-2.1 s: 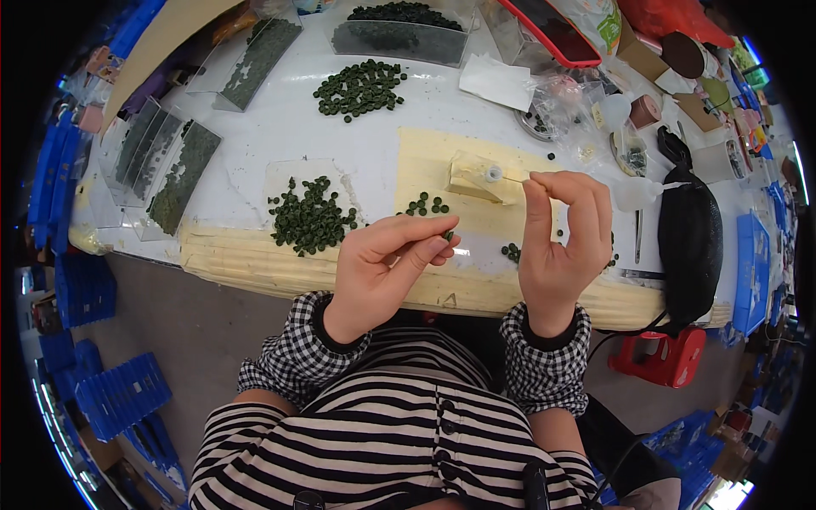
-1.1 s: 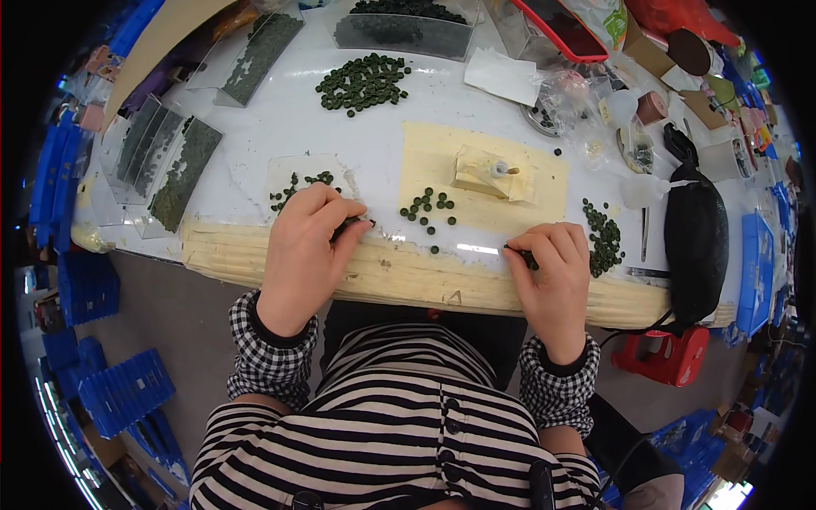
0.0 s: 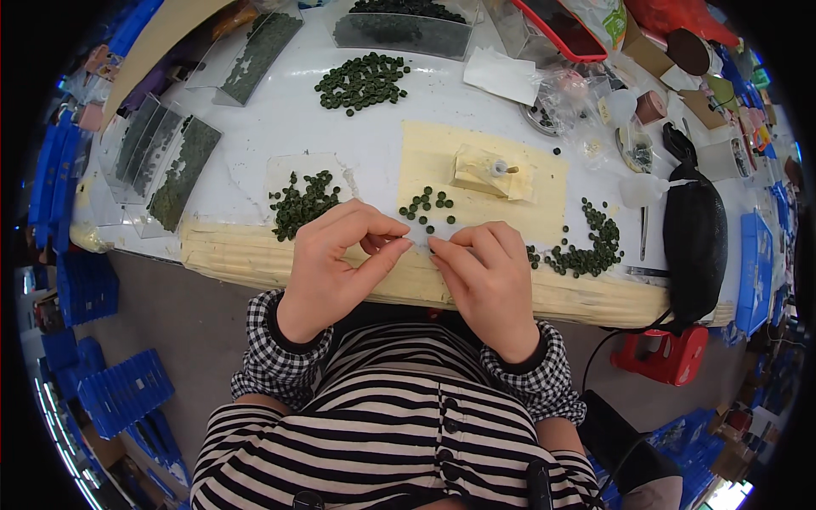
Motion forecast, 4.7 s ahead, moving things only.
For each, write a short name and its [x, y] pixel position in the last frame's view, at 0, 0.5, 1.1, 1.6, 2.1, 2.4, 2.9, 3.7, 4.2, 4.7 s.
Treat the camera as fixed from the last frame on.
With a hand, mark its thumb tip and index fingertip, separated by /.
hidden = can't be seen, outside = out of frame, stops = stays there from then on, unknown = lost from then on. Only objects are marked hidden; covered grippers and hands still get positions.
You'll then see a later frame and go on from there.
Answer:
small dark green disc cap: [432, 251] [479, 256] [477, 252] [475, 250] [473, 254] [467, 264] [462, 267] [461, 285] stops
small dark green button base: [405, 237] hidden hidden hidden hidden [461, 264] [457, 267] hidden hidden [453, 280]
left hand: [397, 244]/[400, 231] [436, 284]/[454, 260] [448, 280]/[466, 250] [446, 280]/[464, 250] [443, 267]/[458, 246] [443, 257]/[462, 259] [443, 257]/[459, 265] [446, 273]/[454, 277] stops
right hand: [444, 261]/[442, 242] [474, 265]/[477, 245] [478, 267]/[476, 239] [477, 264]/[475, 238] [468, 267]/[477, 243] [465, 272]/[474, 246] [456, 277]/[467, 249] [457, 289]/[462, 269] [456, 291]/[462, 276] [453, 290]/[459, 269]

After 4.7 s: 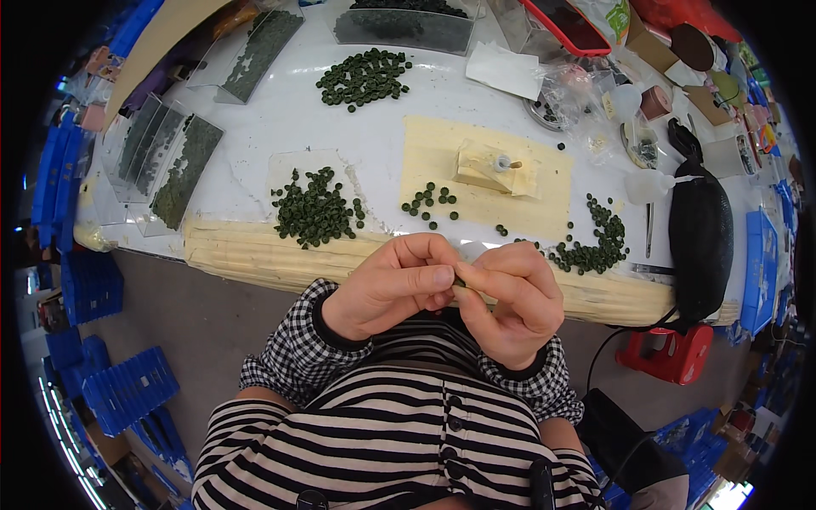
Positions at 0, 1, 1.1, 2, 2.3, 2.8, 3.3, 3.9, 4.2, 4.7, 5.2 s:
small dark green disc cap: [459, 280] [462, 264] [463, 261] [463, 256] [462, 258] [464, 253] [473, 258] [462, 235] stops
small dark green button base: [455, 277] hidden hidden [459, 257] [458, 257] [460, 254] [435, 235] [404, 214] [409, 214] [439, 249] [452, 252]
small dark green disc cap: hidden hidden hidden hidden hidden hidden hidden hidden hidden [510, 245] [485, 251]
left hand: [443, 270]/[451, 276] [442, 242]/[457, 262] [442, 241]/[456, 261] [448, 240]/[455, 265] [448, 241]/[454, 261] [449, 237]/[457, 260] [437, 241]/[452, 255] [389, 218]/[407, 201] [391, 215]/[410, 196] [427, 256]/[442, 233] [438, 256]/[449, 240]
right hand: [455, 287]/[461, 265] [459, 272]/[468, 249] [461, 268]/[471, 246] [468, 266]/[472, 257] [470, 267]/[472, 257] [469, 263]/[474, 250] [478, 264]/[484, 250] [543, 243]/[547, 234] [520, 243]/[524, 233] [512, 251]/[517, 244] [495, 258]/[483, 245]

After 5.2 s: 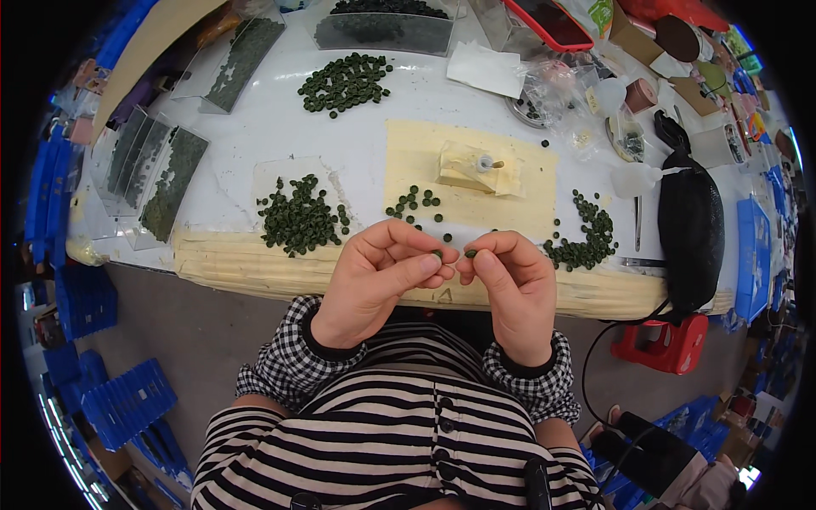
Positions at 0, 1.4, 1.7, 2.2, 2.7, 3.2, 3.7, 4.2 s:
small dark green button base: [437, 255] [448, 257] [446, 255] [450, 250] stops
small dark green disc cap: [471, 252] [452, 255] [448, 255] [451, 250] stops
left hand: [424, 260]/[434, 243] [432, 261]/[442, 248] [431, 256]/[440, 253] [433, 246]/[443, 249] [441, 256]/[449, 237] [438, 253]/[445, 234] [437, 255]/[442, 237] [438, 264]/[445, 238]
right hand: [480, 259]/[468, 247] [456, 267]/[462, 255] [459, 266]/[459, 254] [456, 279]/[454, 254] [465, 273]/[463, 247] [466, 279]/[460, 245] stops

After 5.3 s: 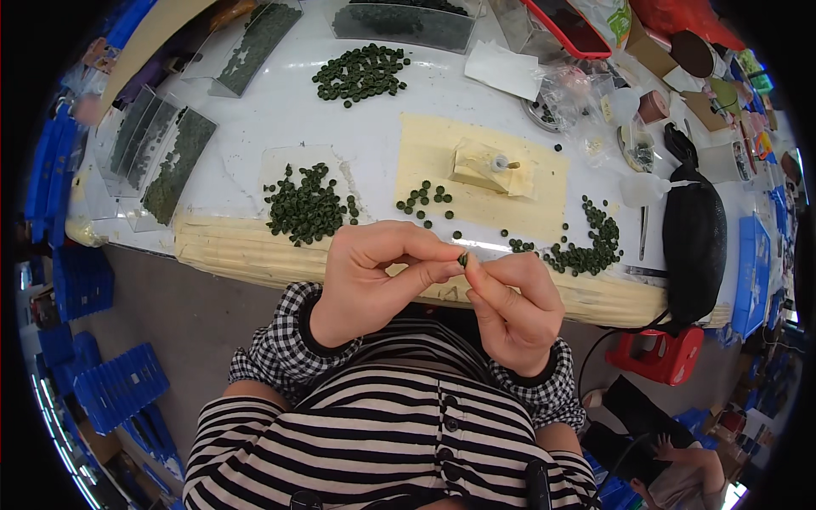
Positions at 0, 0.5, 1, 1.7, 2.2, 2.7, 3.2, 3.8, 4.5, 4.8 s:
thin glue applicator pin with tan handle: [513, 164] [513, 164] [513, 164] [513, 164] [554, 209] [506, 250] [499, 247] [524, 166] [509, 168] [509, 168]
small dark green button base: [463, 259] [462, 262] [462, 262] [448, 236] [447, 241] [454, 248] [454, 246] [452, 246] [454, 236] [459, 242]
small dark green disc cap: [464, 259] [464, 262] [463, 262] [448, 236] [447, 241] [454, 248] [454, 246] [452, 246] [456, 236] [461, 242]
left hand: [446, 268]/[456, 254] [446, 268]/[457, 253] [445, 271]/[457, 255] [426, 236]/[451, 227] [422, 243]/[448, 231] [433, 248]/[455, 240] [433, 247]/[458, 237] [431, 248]/[453, 235] [438, 245]/[449, 226] [443, 253]/[453, 229]
right hand: [462, 291]/[464, 261] [461, 293]/[463, 264] [460, 291]/[462, 264] [525, 195]/[538, 168] [556, 207]/[565, 198] [509, 245]/[515, 233] [503, 243]/[510, 232] [534, 168]/[542, 163] [477, 250]/[482, 224] [465, 273]/[467, 241]

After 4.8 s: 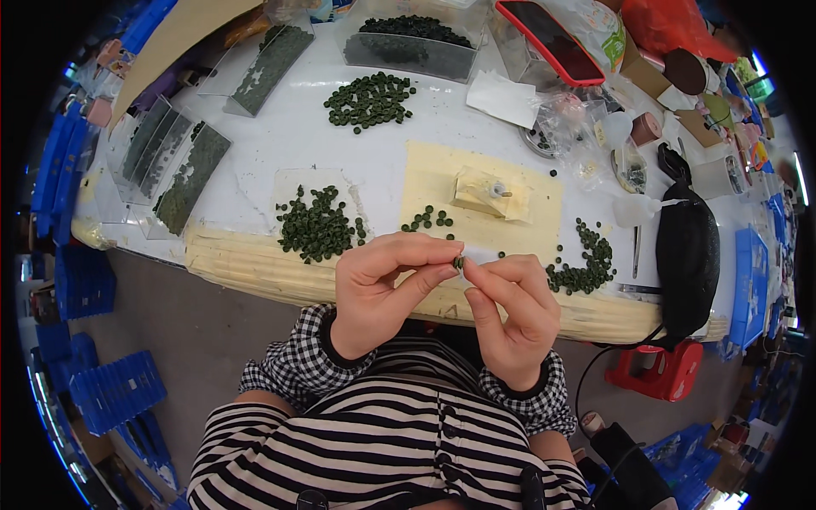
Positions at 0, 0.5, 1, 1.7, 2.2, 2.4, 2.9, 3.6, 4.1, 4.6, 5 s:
small dark green button base: [459, 263] [457, 269] [456, 273] [463, 275] [461, 280] [463, 280] [461, 280] [458, 272] [459, 276] [459, 272] [464, 272]
small dark green disc cap: [460, 263] [459, 269] [457, 273] [464, 275] [462, 280] [464, 280] [463, 280] [459, 272] [460, 276] [461, 272] [466, 272]
left hand: [444, 273]/[453, 250] [444, 277]/[453, 257] [443, 280]/[451, 260] [452, 283]/[459, 257] [452, 288]/[456, 264] [453, 287]/[455, 265] [452, 288]/[453, 266] [443, 281]/[452, 258] [444, 283]/[455, 263] stops
right hand: [464, 291]/[466, 261] [460, 294]/[463, 267] [455, 298]/[458, 272] [463, 298]/[468, 271] [480, 288]/[485, 268] [472, 293]/[474, 275] [470, 294]/[472, 273] [455, 303]/[461, 269] [454, 306]/[459, 273] [458, 300]/[463, 269] [463, 302]/[469, 270]

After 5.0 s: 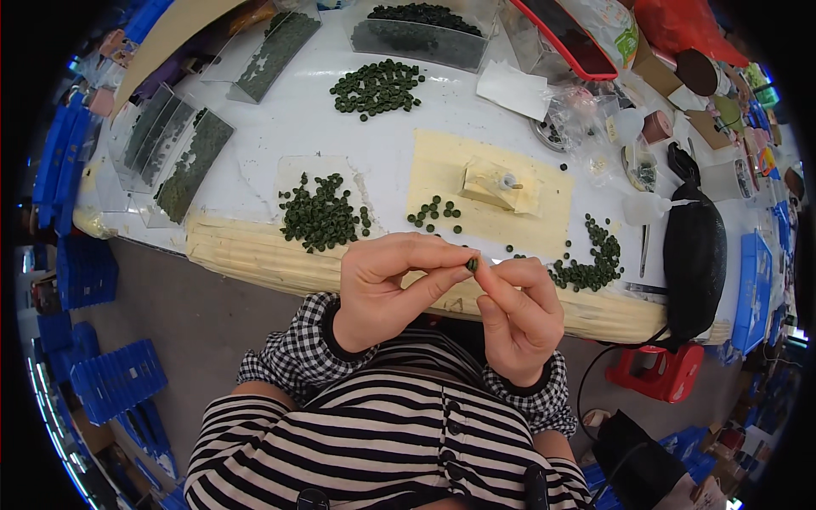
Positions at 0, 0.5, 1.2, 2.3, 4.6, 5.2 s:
small dark green button base: [472, 265] [472, 271] [469, 271] [468, 275] [467, 276] [463, 282]
small dark green disc cap: [473, 265] [474, 271] [471, 271] [469, 275] [468, 276] [465, 282]
left hand: [456, 276]/[466, 252] [456, 279]/[470, 255] [452, 277]/[466, 253] [457, 286]/[458, 265] [462, 288]/[453, 275] [460, 296]/[448, 283]

